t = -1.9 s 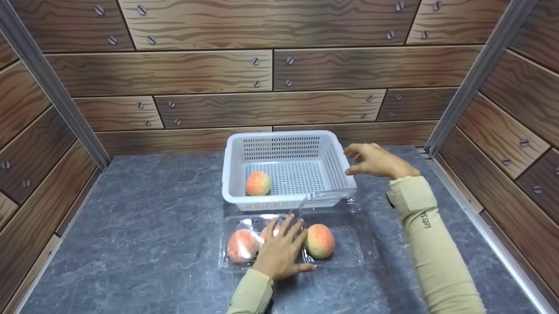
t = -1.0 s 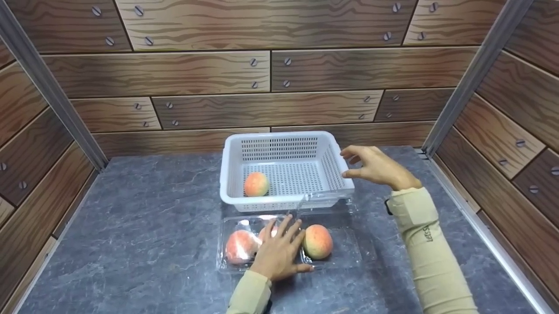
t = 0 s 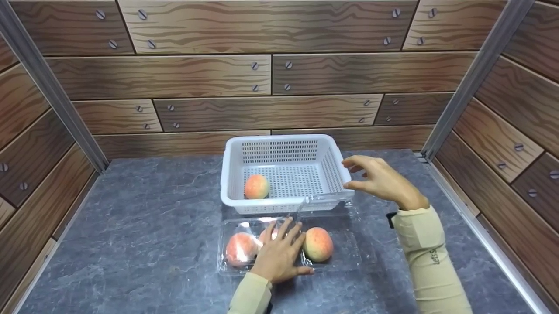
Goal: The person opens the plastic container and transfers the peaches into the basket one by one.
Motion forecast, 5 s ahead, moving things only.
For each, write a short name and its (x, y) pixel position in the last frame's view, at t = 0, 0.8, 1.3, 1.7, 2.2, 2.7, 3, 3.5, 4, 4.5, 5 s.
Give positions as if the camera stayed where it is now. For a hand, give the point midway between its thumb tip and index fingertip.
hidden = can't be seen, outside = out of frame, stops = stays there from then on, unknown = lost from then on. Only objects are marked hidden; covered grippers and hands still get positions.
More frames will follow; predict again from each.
right hand: (349, 179) (346, 189) (347, 194) (347, 199) (342, 210) (338, 217) (335, 223) (330, 228) (325, 233) stops

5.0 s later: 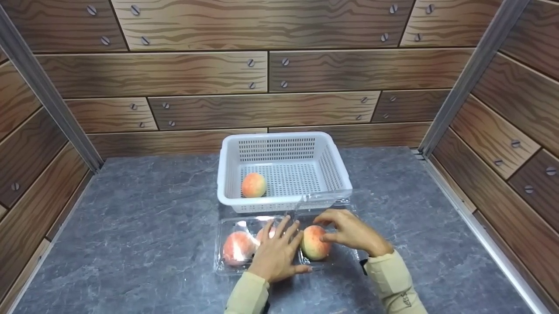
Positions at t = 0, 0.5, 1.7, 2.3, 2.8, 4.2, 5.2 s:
red-yellow peach: (315, 242) (315, 242) (316, 244) (318, 241) (323, 238) (342, 225) (354, 223)
right hand: (324, 234) (322, 237) (316, 244) (319, 243) (323, 241) (340, 228) (352, 227)

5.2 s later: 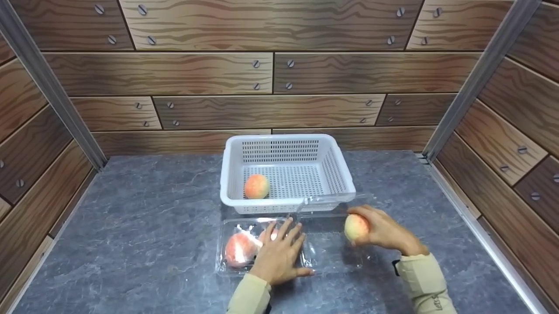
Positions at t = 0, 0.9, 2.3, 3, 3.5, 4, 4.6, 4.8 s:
red-yellow peach: (357, 227) (371, 227) (385, 214) (383, 199) (380, 191) (378, 185) (365, 182) (361, 180)
right hand: (355, 231) (369, 231) (384, 218) (381, 203) (379, 196) (378, 189) (365, 185) (361, 184)

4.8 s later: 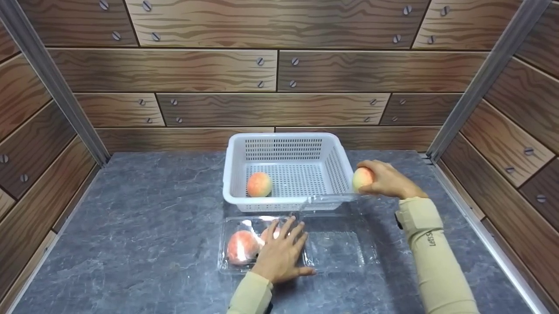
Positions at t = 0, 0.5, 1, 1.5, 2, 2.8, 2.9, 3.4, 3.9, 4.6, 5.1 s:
red-yellow peach: (364, 180) (355, 178) (348, 177) (341, 180) (340, 180) (336, 181) (335, 181) (331, 181) (327, 183) (325, 185) (323, 186)
right hand: (364, 184) (355, 181) (348, 181) (341, 183) (340, 182) (336, 183) (335, 184) (332, 185) stops

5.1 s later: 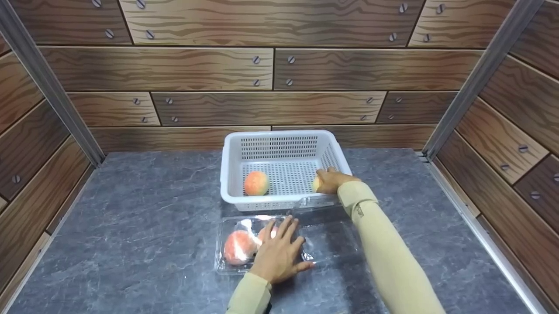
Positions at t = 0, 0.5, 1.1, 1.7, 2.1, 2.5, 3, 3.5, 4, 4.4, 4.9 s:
right hand: (325, 184) (326, 187) (325, 185) (326, 184) (328, 181) (333, 179) (340, 180) (347, 180) (354, 181) (357, 184) (363, 190)

